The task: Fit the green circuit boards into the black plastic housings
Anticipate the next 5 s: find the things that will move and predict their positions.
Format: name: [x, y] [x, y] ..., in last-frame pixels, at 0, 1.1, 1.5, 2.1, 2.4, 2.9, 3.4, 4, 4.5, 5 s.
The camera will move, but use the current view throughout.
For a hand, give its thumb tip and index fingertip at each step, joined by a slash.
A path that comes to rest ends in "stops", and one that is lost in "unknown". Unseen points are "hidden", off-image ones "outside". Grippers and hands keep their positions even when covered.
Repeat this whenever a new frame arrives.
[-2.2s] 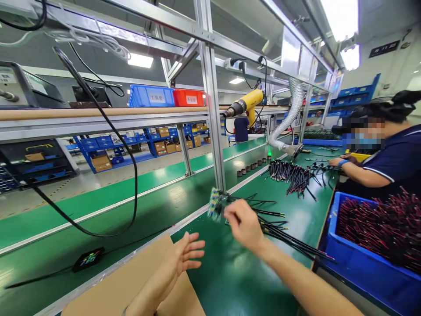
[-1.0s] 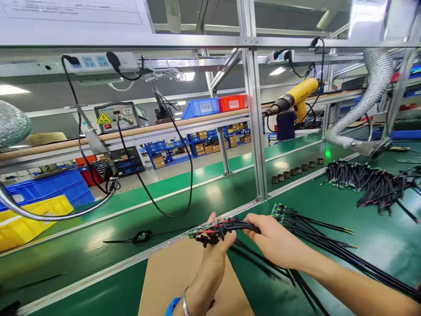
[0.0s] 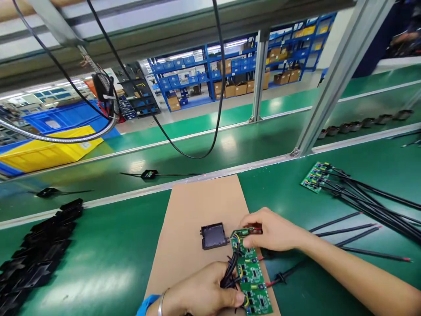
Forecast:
green circuit board with black cables: [243, 238] [241, 255] [222, 251] [207, 234] [207, 227] [211, 236] [208, 236] [210, 236] [210, 236] [207, 237]
green circuit board with black cables: [247, 258] [239, 266] [221, 262] stops
green circuit board with black cables: [252, 276] hidden hidden [242, 272] stops
left hand: [248, 302]/[238, 301] [218, 306]/outside [187, 281]/[205, 266] [203, 236]/[196, 246] [206, 227]/[200, 237] [203, 252]/[209, 227] [204, 249]/[209, 231] [205, 249]/[210, 228] [208, 253]/[211, 225] [207, 248]/[210, 229]

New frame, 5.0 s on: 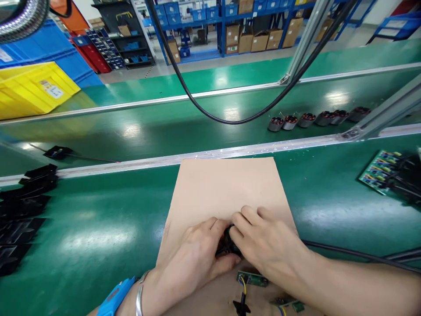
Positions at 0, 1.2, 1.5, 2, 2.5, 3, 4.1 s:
green circuit board with black cables: [230, 241] [238, 238] [227, 247] [231, 239] [232, 238] [233, 239] [239, 239]
black plastic housing: [229, 242] [238, 239] [226, 248] [230, 241] [231, 240] [233, 241] [240, 243]
left hand: [230, 256]/[234, 230] [228, 256]/[236, 227] [229, 255]/[231, 237] [228, 256]/[236, 229] [231, 257]/[237, 227] [224, 246]/[221, 253] [224, 245]/[228, 248]
right hand: [243, 241]/[239, 241] [264, 238]/[257, 242] [242, 240]/[237, 239] [242, 237]/[245, 241] [241, 242]/[241, 242] [243, 241]/[243, 243] [237, 242]/[241, 233]

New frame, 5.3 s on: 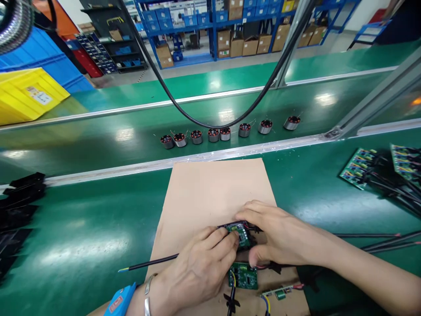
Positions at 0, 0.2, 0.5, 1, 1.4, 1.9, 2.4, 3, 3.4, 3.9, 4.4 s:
green circuit board with black cables: [238, 235] [235, 237] [230, 233] [222, 232] [228, 236] [235, 229] [239, 239] [226, 242] [227, 247] [243, 256] [229, 181]
black plastic housing: [239, 236] [235, 238] [230, 236] [223, 235] [228, 238] [237, 230] [239, 240] [226, 244] [227, 248] [243, 256] [229, 181]
left hand: [225, 258]/[239, 246] [228, 261]/[240, 246] [231, 263]/[237, 248] [231, 262]/[238, 253] [231, 267]/[240, 255] [231, 261]/[247, 236] [212, 246]/[226, 221] [226, 255]/[227, 229] [228, 257]/[227, 231] [230, 269]/[227, 226] [220, 194]/[222, 170]
right hand: [253, 264]/[239, 223] [265, 235]/[267, 234] [261, 238]/[260, 251] [262, 237]/[250, 229] [261, 237]/[249, 228] [259, 237]/[250, 235] [261, 232]/[251, 230] [234, 234]/[227, 225] [225, 240]/[226, 226] [239, 222]/[238, 212] [306, 162]/[298, 166]

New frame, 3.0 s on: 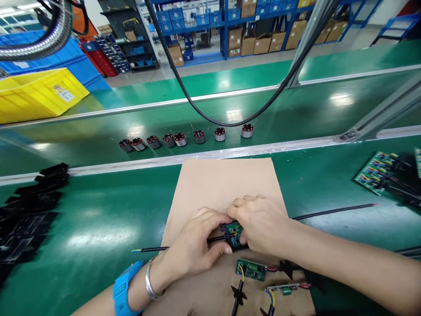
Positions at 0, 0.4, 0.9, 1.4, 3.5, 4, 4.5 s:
green circuit board with black cables: [234, 234] [234, 233] [234, 229] [223, 177] hidden hidden [138, 142]
black plastic housing: [234, 236] [234, 234] [234, 229] [223, 177] hidden hidden [138, 142]
left hand: [232, 250]/[234, 225] [234, 252]/[234, 226] [236, 263]/[233, 222] [228, 191]/[231, 168] outside unknown
right hand: [240, 231]/[233, 222] [231, 236]/[233, 223] [246, 219]/[245, 209] [316, 163]/[308, 167] unknown

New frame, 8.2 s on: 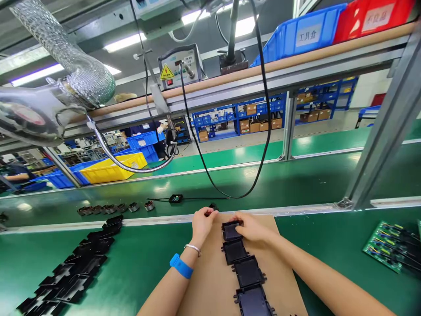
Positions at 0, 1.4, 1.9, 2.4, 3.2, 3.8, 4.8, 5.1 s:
green circuit board with black cables: hidden outside outside [249, 306] outside outside outside outside
black plastic housing: [253, 303] [253, 303] [253, 303] [253, 303] outside outside outside outside
black plastic housing: [232, 231] [238, 240] stops
black plastic housing: [212, 209] [237, 224] stops
left hand: [217, 209]/[215, 205] outside outside [253, 309]/outside outside/[252, 315] outside outside outside
right hand: [231, 225]/[231, 221] outside outside [268, 315]/[259, 309] outside outside outside outside

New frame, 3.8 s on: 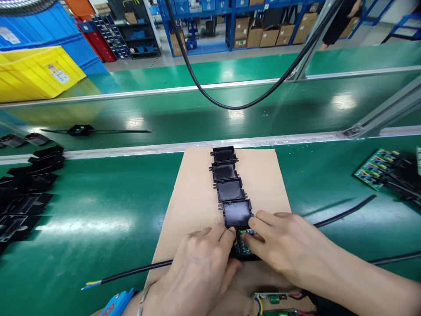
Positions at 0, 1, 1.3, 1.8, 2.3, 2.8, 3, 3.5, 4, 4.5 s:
green circuit board with black cables: [245, 243] [239, 244] [239, 237] [239, 245] [236, 242] [251, 241] [250, 241] [251, 241] [249, 235] [247, 238]
black plastic housing: [245, 245] [247, 251] [246, 248] [248, 264] [245, 262] [266, 251] [261, 246] [256, 242] [248, 238] [252, 241]
left hand: [230, 262]/[235, 241] [222, 243]/[227, 250] [218, 254]/[226, 255] [222, 246]/[226, 247] [222, 247]/[230, 250] [241, 262]/[251, 255] [243, 262]/[245, 260] [242, 261]/[249, 257] [243, 261]/[260, 245] [245, 267]/[262, 241]
right hand: [254, 246]/[255, 248] [247, 253]/[250, 259] [246, 252]/[243, 251] [249, 260]/[249, 260] [244, 258]/[245, 260] [269, 257]/[248, 227] [270, 255]/[249, 226] [283, 241]/[276, 249] [283, 240]/[272, 253] [279, 239]/[270, 247]

